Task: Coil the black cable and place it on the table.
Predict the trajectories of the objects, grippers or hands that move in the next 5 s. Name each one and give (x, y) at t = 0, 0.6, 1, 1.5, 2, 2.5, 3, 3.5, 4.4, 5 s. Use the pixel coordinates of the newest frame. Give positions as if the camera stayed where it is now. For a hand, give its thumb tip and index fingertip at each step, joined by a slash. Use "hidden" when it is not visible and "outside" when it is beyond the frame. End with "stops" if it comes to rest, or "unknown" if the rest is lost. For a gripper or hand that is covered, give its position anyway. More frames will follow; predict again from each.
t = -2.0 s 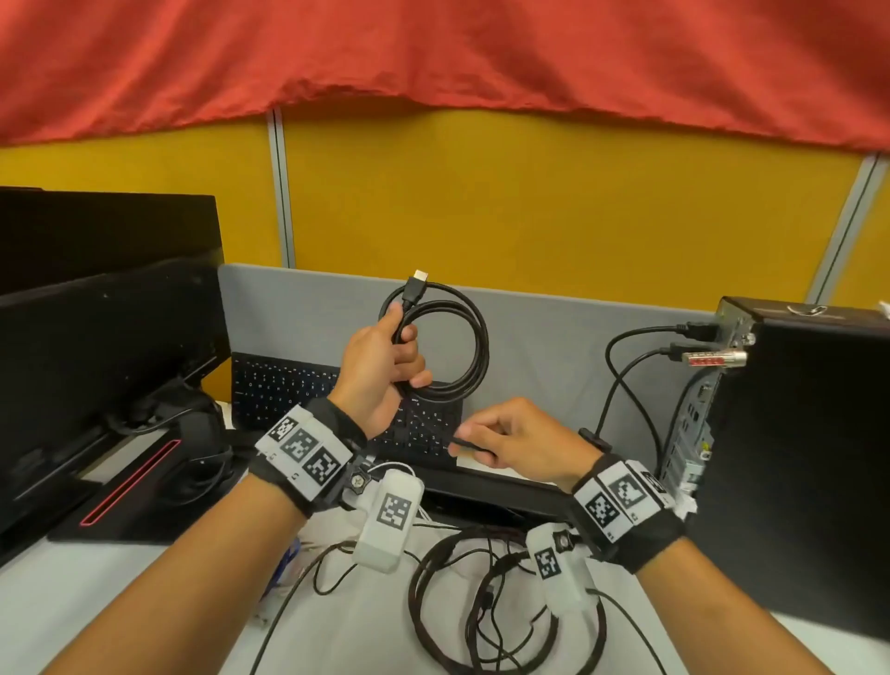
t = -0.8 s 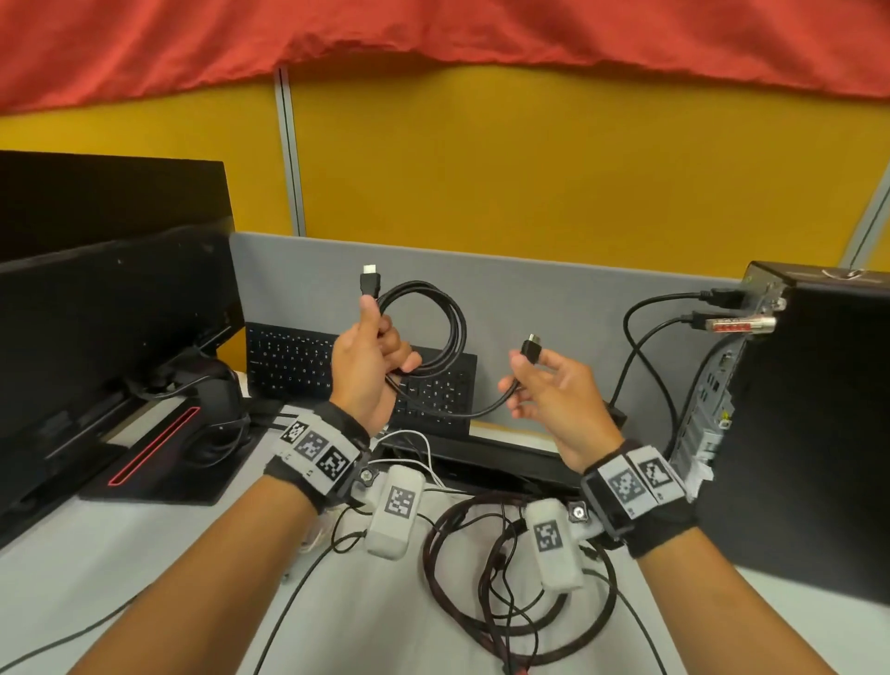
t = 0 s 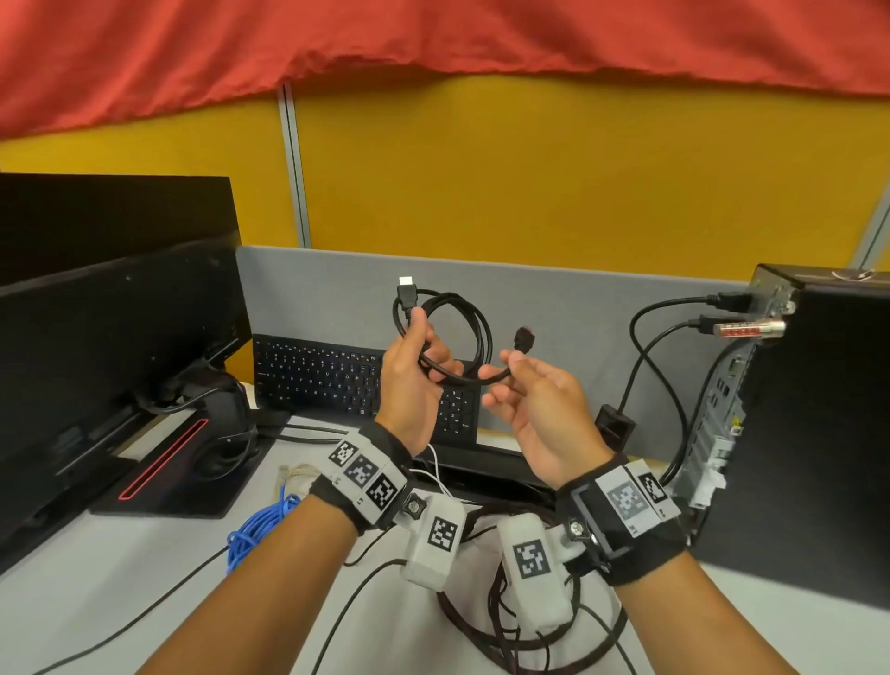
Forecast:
thick black HDMI cable: (445, 337) (451, 332) (465, 331) (470, 315) (470, 315) (479, 326) (487, 365) (481, 425) (498, 389) (480, 389)
left hand: (415, 306)/(431, 339) (424, 313)/(430, 340) (438, 311)/(442, 344) (440, 288)/(425, 326) (425, 287)/(430, 323) (454, 307)/(453, 339) (460, 337)/(477, 387) (468, 379)/(473, 397) (467, 355)/(472, 378) (437, 356)/(438, 378)
right hand: (510, 355)/(494, 356) (472, 359)/(465, 389) (478, 356)/(485, 358) (551, 310)/(487, 329) (535, 344)/(525, 333) (486, 316)/(482, 326) (513, 330)/(492, 336) (478, 385)/(457, 371) (539, 327)/(518, 308) (533, 283)/(511, 263)

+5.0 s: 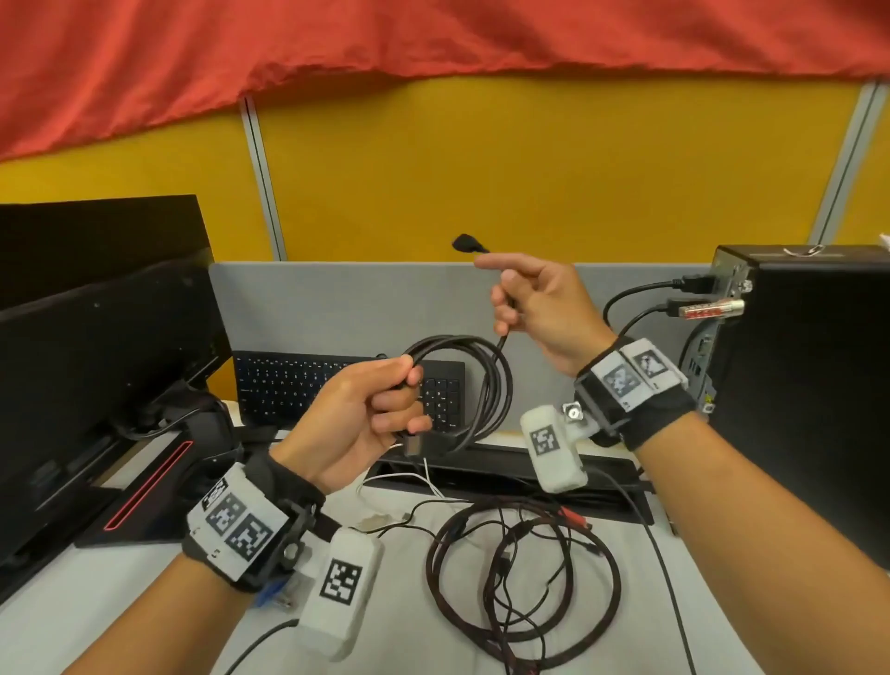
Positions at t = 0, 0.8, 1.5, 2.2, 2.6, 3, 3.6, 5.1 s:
thick black HDMI cable: (459, 388) (421, 343) (420, 356) (443, 364) (459, 367) (455, 400) (459, 398) (436, 403)
left hand: (412, 360)/(415, 381) (378, 325)/(393, 344) (375, 334)/(387, 346) (392, 335)/(401, 347) (412, 337)/(428, 351) (387, 344)/(404, 344) (435, 394)/(442, 353) (408, 426)/(410, 399)
right hand: (504, 279)/(481, 261) (460, 377)/(459, 366) (448, 412)/(437, 387) (475, 361)/(488, 316) (485, 356)/(477, 341) (476, 366)/(472, 387) (478, 362)/(466, 379) (468, 387)/(452, 378)

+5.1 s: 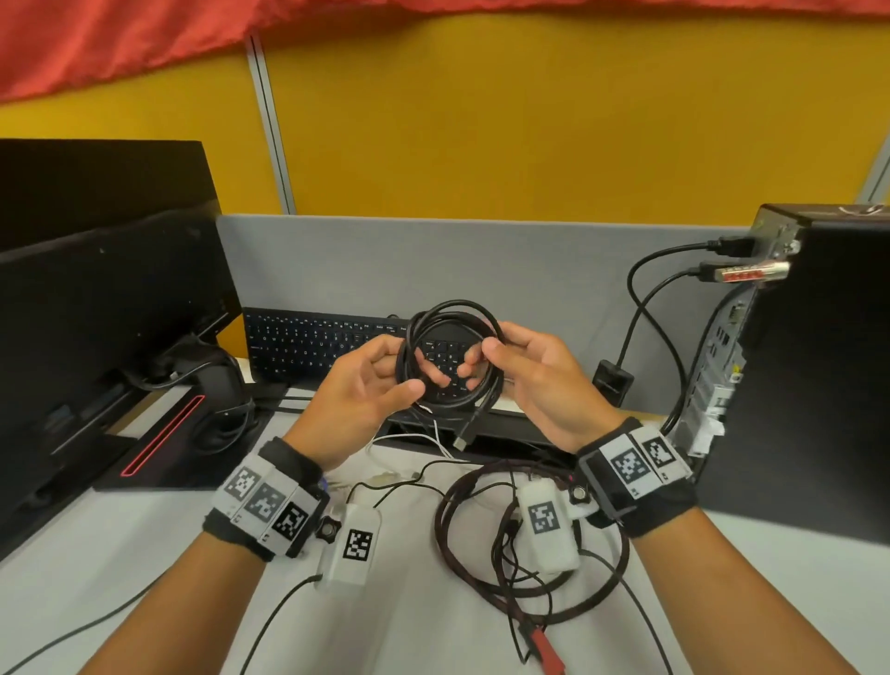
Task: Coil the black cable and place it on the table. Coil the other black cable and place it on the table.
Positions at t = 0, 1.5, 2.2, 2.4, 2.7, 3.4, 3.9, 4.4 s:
thick black HDMI cable: (451, 362) (303, 596) stops
thin black USB cable: (512, 554) (512, 554) (503, 562) (503, 548) (486, 473) (513, 368) (519, 381) (472, 377)
left hand: (420, 386)/(423, 359) (348, 575)/(345, 558) (490, 510)/(459, 509) (503, 474)/(483, 496) (454, 356)/(466, 379) (489, 396)/(492, 418) (501, 431)/(507, 403) (449, 361)/(457, 400)
right hand: (483, 348)/(466, 339) (469, 430)/(462, 431) (481, 480)/(476, 462) (483, 446)/(473, 425) (492, 489)/(483, 453) (522, 313)/(504, 325) (522, 305)/(510, 310) (492, 359)/(486, 356)

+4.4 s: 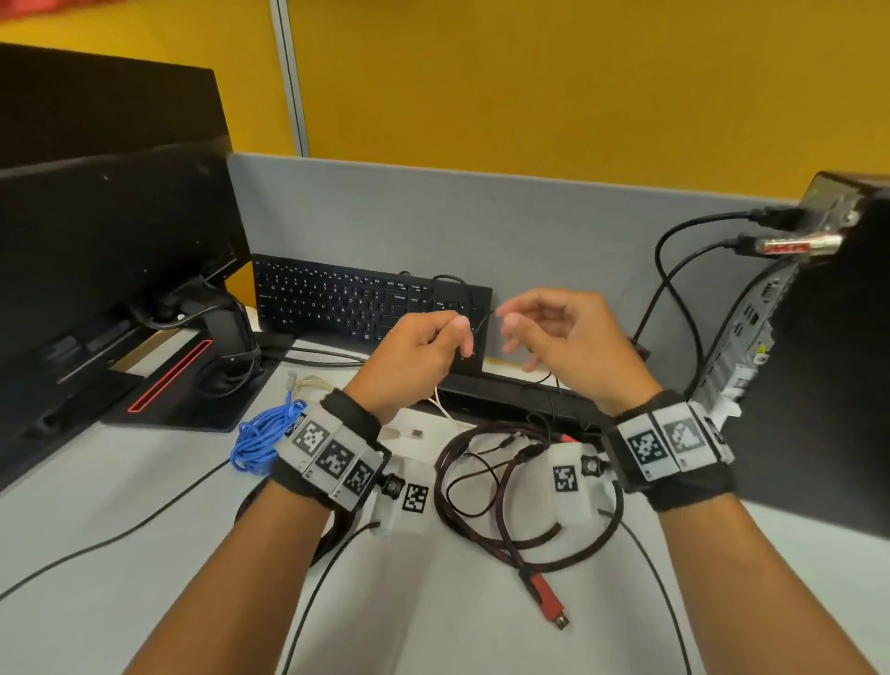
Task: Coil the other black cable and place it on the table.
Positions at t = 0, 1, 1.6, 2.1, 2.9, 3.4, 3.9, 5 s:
thin black USB cable: (487, 334) (464, 330) (422, 328) (474, 325) (488, 350) (441, 356) (466, 351) (474, 340)
left hand: (462, 319)/(467, 359) (456, 306)/(479, 330) (405, 277)/(409, 303) (459, 315)/(459, 354) (477, 336)/(481, 377) (429, 294)/(437, 327) (442, 313)/(460, 353) (465, 312)/(455, 355)
right hand: (507, 320)/(500, 316) (467, 332)/(459, 333) (455, 366)/(442, 364) (490, 317)/(483, 308) (496, 325)/(494, 332) (454, 363)/(443, 362) (510, 348)/(509, 338) (456, 348)/(475, 337)

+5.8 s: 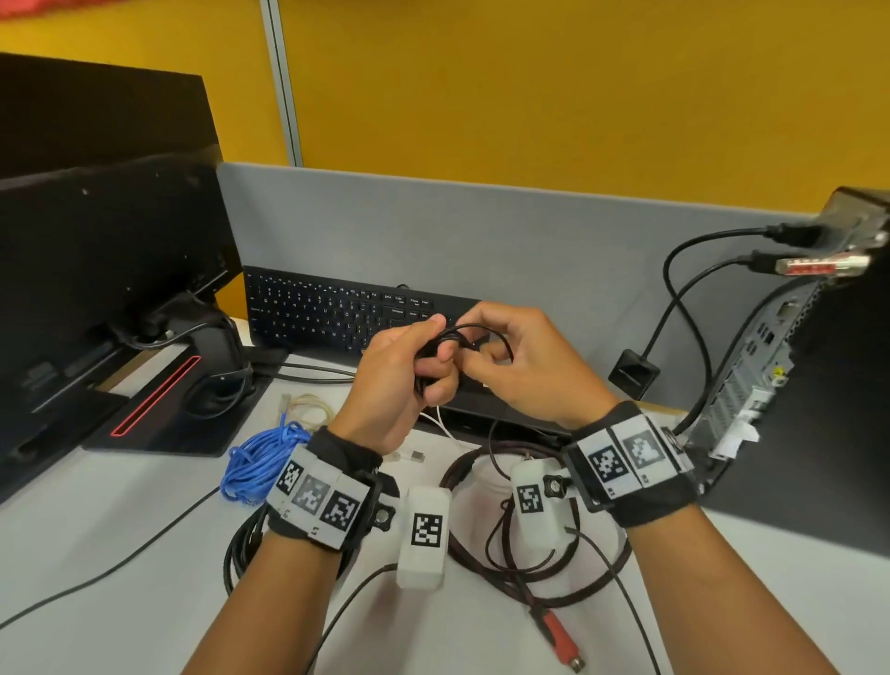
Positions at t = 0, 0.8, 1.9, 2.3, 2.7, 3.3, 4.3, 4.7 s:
thin black USB cable: (462, 345) (460, 361) (456, 355) (446, 360) (433, 331) (419, 353) (397, 341) (431, 347)
left hand: (439, 316)/(444, 358) (445, 310)/(429, 358) (430, 318)/(437, 368) (420, 304)/(432, 349) (394, 301)/(409, 334) (402, 302)/(380, 349) (362, 292)/(354, 342) (406, 314)/(403, 346)
right hand: (456, 353)/(453, 345) (454, 315)/(457, 338) (435, 342)/(449, 348) (437, 316)/(455, 334) (439, 323)/(441, 317) (492, 342)/(490, 351) (471, 398)/(469, 398) (464, 355)/(457, 355)

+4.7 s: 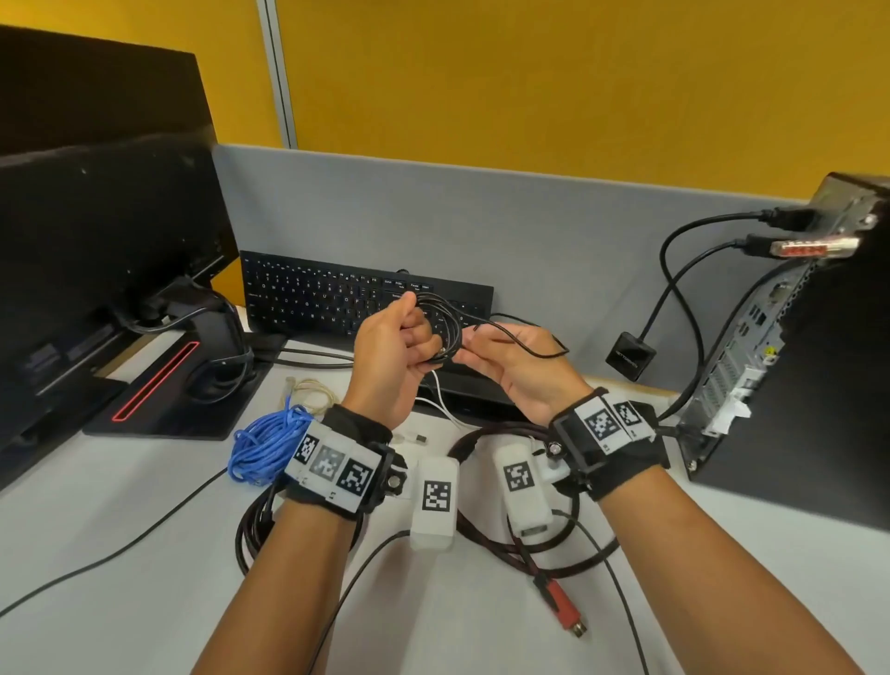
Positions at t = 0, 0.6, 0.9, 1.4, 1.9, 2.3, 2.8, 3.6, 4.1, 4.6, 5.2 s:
thin black USB cable: (437, 328) (446, 334) (459, 339) (453, 328) (335, 308) (304, 316) (380, 304) (453, 338) (435, 329) (389, 297) (420, 315)
left hand: (412, 296)/(410, 327) (419, 301)/(431, 337) (431, 304)/(444, 343) (422, 296)/(440, 333) (301, 286)/(308, 312) (259, 263)/(286, 307) (340, 278)/(367, 311) (427, 291)/(444, 336) (421, 290)/(395, 328) (349, 258)/(346, 306) (392, 288)/(380, 324)
right hand: (467, 336)/(461, 337) (466, 336)/(449, 339) (452, 333)/(443, 336) (463, 355)/(457, 344) (554, 362)/(538, 367) (509, 378)/(498, 381) (415, 407)/(405, 308) (459, 319)/(460, 335) (494, 291)/(490, 304) (513, 366)/(531, 389) (497, 312)/(499, 308)

